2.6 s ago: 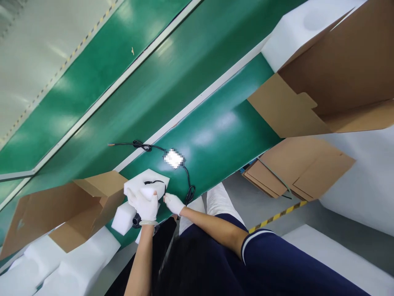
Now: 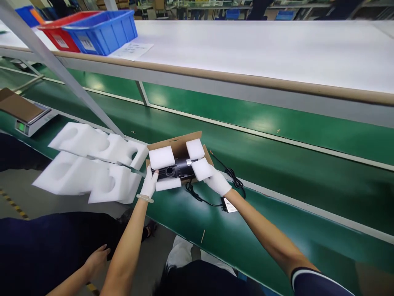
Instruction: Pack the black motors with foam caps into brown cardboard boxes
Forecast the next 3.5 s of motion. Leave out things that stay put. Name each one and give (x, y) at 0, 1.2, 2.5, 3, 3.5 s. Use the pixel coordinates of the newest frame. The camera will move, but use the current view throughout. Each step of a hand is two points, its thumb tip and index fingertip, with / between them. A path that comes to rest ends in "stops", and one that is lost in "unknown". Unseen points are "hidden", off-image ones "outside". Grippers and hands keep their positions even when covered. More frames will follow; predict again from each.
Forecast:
black motor with white foam caps: (177, 169) (182, 180) (175, 181) stops
black power adapter with cable: (230, 204) (227, 200) (157, 199) (178, 194) (183, 205)
left hand: (156, 170)/(152, 161) (170, 190)/(168, 179) (146, 217)/(140, 196) (176, 202)/(173, 184) (177, 219)/(180, 196)
right hand: (204, 176)/(198, 161) (239, 212)/(228, 193) (186, 180)/(184, 178) unknown

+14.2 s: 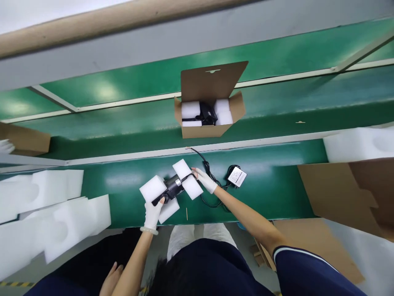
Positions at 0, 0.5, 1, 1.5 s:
left hand: (161, 198)/(152, 194) (195, 194)/(185, 167) (193, 187)/(179, 167) (194, 190)/(180, 170)
right hand: (195, 172)/(191, 167) (208, 192)/(203, 196) (188, 198)/(184, 201) (184, 202)/(185, 201)

